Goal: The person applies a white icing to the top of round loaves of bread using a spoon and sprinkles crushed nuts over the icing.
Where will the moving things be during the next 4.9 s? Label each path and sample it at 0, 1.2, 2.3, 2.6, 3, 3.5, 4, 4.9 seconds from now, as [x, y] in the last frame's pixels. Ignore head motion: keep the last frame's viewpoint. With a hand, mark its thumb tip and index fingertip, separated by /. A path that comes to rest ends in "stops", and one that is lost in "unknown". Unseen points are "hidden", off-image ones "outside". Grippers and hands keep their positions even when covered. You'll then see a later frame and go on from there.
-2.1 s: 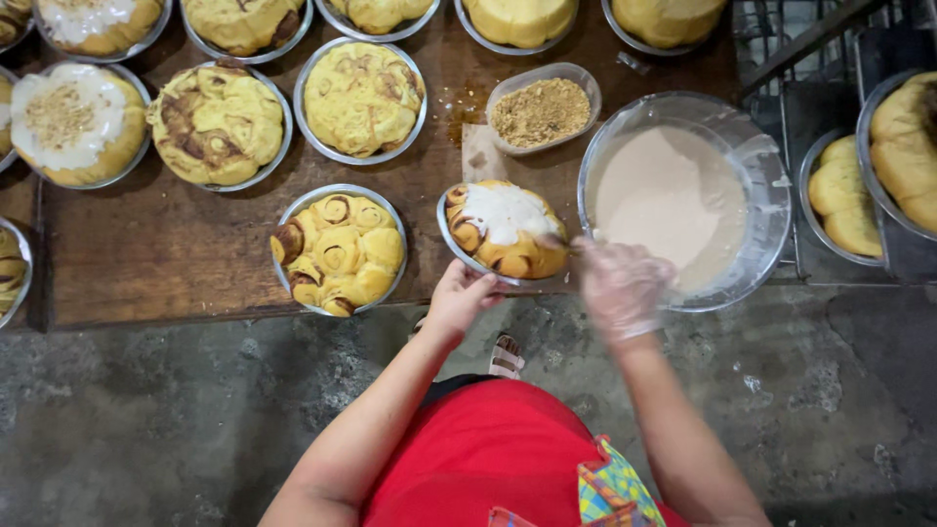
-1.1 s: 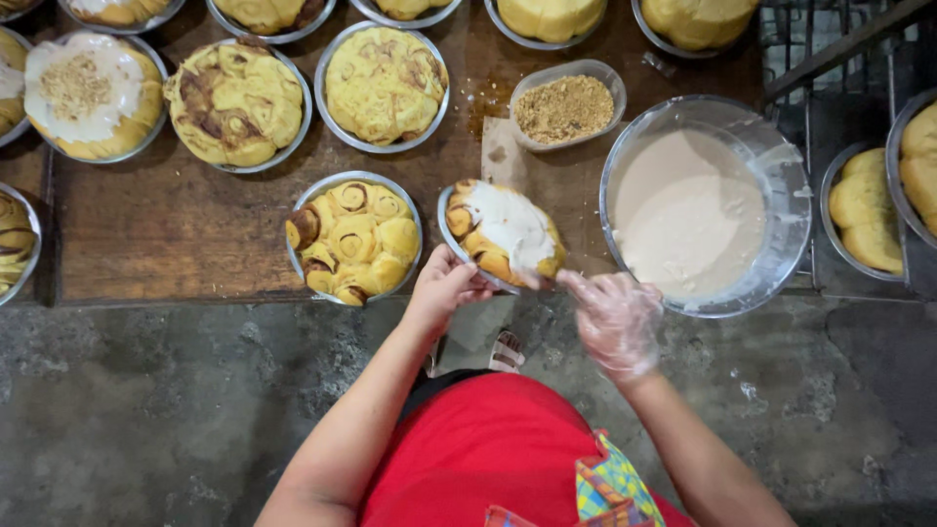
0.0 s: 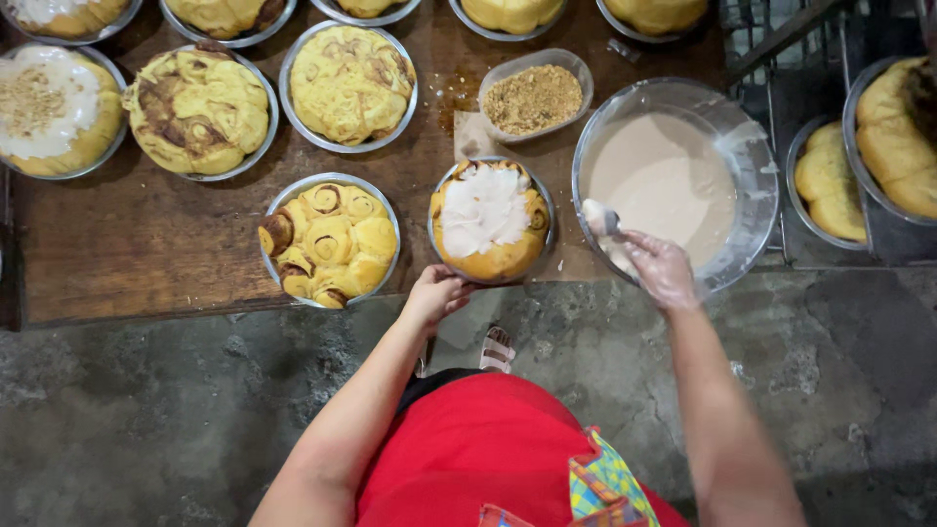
metal spoon: [609, 224] [541, 231] [574, 236] [525, 253] [508, 251] [525, 264] [627, 257] [525, 225]
left hand: [458, 280]/[454, 268] [473, 271]/[470, 257] [478, 283]/[478, 270] [482, 275]/[483, 263] [484, 279]/[484, 264] [463, 268]/[462, 256] [447, 281]/[445, 272] [491, 274]/[492, 265]
right hand: [620, 249]/[614, 236] [572, 259]/[553, 241] [603, 258]/[595, 244] [550, 278]/[534, 256] [542, 279]/[526, 260] [552, 300]/[535, 277] [663, 281]/[653, 263] [564, 247]/[549, 225]

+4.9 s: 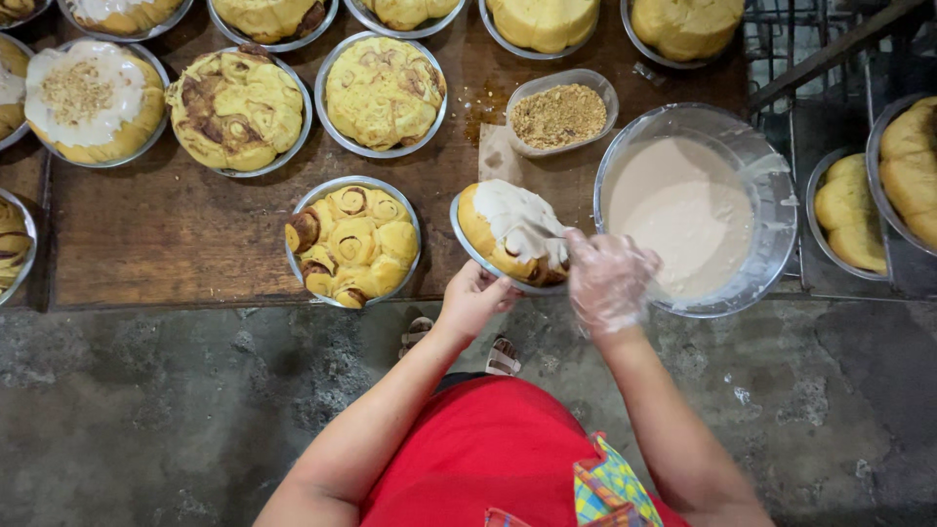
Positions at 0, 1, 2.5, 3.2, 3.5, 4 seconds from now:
round swirl bread in metal pan: [511, 236] [505, 234] [499, 240] [511, 242] [518, 247] [521, 261]
metal spoon: [542, 231] [529, 252] [632, 256] [531, 246] [547, 261] [561, 274]
left hand: [503, 280]/[504, 271] [501, 275]/[502, 261] [470, 293]/[469, 285] [497, 282]/[498, 271] [496, 274]/[499, 272] [489, 270]/[484, 274]
right hand: [579, 255]/[566, 233] [558, 281]/[538, 256] [658, 282]/[648, 265] [568, 264]/[551, 244] [576, 304]/[554, 273] [597, 307]/[573, 283]

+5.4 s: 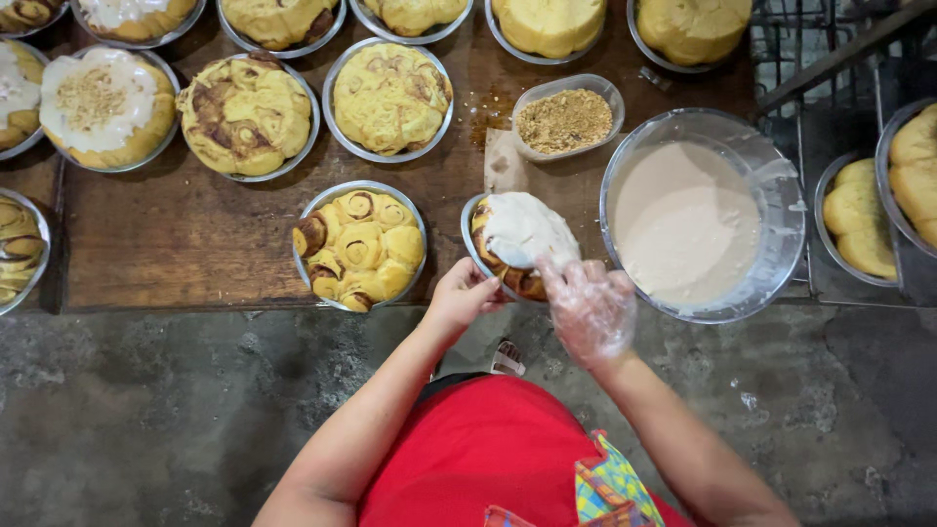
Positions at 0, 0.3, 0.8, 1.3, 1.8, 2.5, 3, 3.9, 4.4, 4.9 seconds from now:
round swirl bread in metal pan: [520, 247] [523, 254] [519, 249] [502, 240] [513, 240] [505, 227] [476, 230] [431, 203] [484, 190] [460, 186]
metal spoon: [527, 256] [542, 246] [552, 280] [634, 255] [551, 243] [501, 250] [685, 303] [670, 300] [658, 299] [658, 299]
left hand: [495, 278]/[491, 276] [504, 285]/[502, 281] [492, 276]/[484, 275] [457, 287]/[447, 272] [484, 293]/[483, 280] [489, 270]/[490, 250] [441, 271]/[450, 250] [393, 284]/[397, 247] [442, 256]/[447, 233] [425, 258]/[429, 225]
right hand: [561, 289]/[542, 256] [577, 265]/[555, 248] [587, 303]/[566, 287] [672, 274]/[658, 264] [597, 273]/[581, 249] [547, 285]/[528, 254] [708, 318]/[710, 321] [550, 149]/[546, 145] [476, 140]/[469, 128] [504, 144]/[472, 142]

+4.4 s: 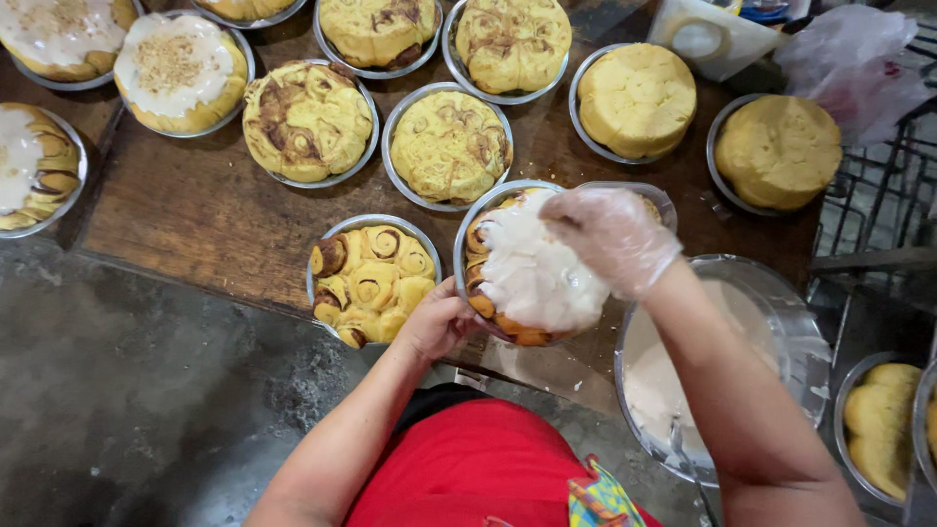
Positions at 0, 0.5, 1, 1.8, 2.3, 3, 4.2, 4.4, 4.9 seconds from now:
round swirl bread in metal pan: [531, 262] [510, 253] [501, 254] [485, 260] [500, 262] [363, 233] [207, 202] stops
round swirl bread in metal pan: [375, 281] [375, 281] [375, 281] [375, 281] [375, 281] [375, 281] [375, 281] [375, 281] [436, 276]
metal spoon: [679, 441] [679, 441] [679, 441] [679, 441] [679, 441] hidden hidden hidden [728, 415]
left hand: [468, 309]/[480, 287] [452, 308]/[466, 276] [445, 312]/[454, 283] [428, 319]/[441, 284] [439, 321]/[451, 283] [323, 310]/[329, 266] [237, 278]/[242, 266] [328, 318]/[338, 313] [389, 328]/[397, 315]
right hand: [545, 228]/[542, 214] [573, 245]/[541, 230] [564, 238]/[528, 218] [593, 202]/[596, 199] [515, 231]/[506, 221] [306, 224]/[281, 214] [477, 235]/[473, 224] [512, 274]/[499, 264] [776, 439]/[778, 429]

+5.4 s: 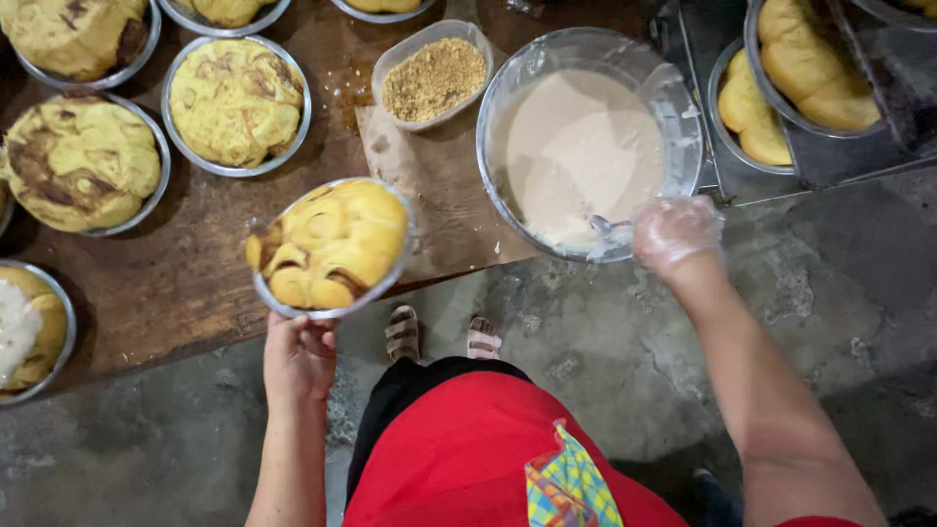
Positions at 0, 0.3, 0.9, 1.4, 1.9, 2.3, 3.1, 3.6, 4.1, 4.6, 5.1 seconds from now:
round swirl bread in metal pan: [331, 247] [386, 259] [400, 236] [375, 258] [381, 259] [404, 250] [394, 251] [367, 276] [401, 256] [401, 245] [382, 269]
metal spoon: [605, 227] [538, 229] [409, 226] [364, 241] [398, 243] [492, 213] [390, 227] [362, 260] [469, 237] [516, 219] [407, 248]
left hand: [302, 321]/[295, 291] [349, 303]/[350, 281] [422, 308]/[419, 297] [417, 309]/[407, 287] [409, 310]/[399, 284] [369, 279]/[367, 267] [410, 297]/[406, 277] [376, 296]/[376, 284] [356, 259]/[354, 250] [398, 295]/[392, 286] [376, 291]/[374, 285]
right hand: [646, 227]/[650, 232] [579, 234]/[570, 227] [481, 228]/[470, 218] [455, 228]/[446, 219] [482, 242]/[463, 226] [547, 234]/[554, 237] [465, 237]/[446, 218] [438, 255]/[420, 243] [548, 245]/[528, 225] [559, 233]/[545, 218] [470, 247]/[452, 247]

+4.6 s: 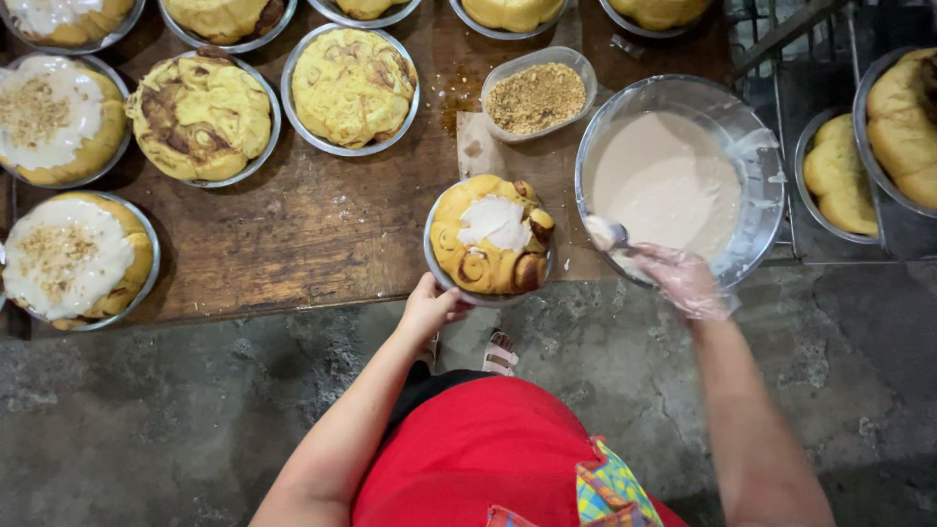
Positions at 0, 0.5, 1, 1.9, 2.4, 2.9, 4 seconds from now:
metal spoon: [613, 236] [524, 237] [511, 273] [565, 226] [509, 243] [508, 230] [508, 228]
left hand: [457, 289]/[451, 280] [445, 280]/[442, 274] [438, 266]/[434, 263] [482, 277]/[483, 270] [489, 286]/[488, 280] [491, 288]/[488, 282] [491, 283]/[489, 274]
right hand: [636, 259]/[623, 243] [552, 255]/[534, 251] [566, 287]/[534, 270] [607, 256]/[597, 237] [548, 274]/[534, 259] [546, 253]/[526, 239] [547, 257]/[530, 241]

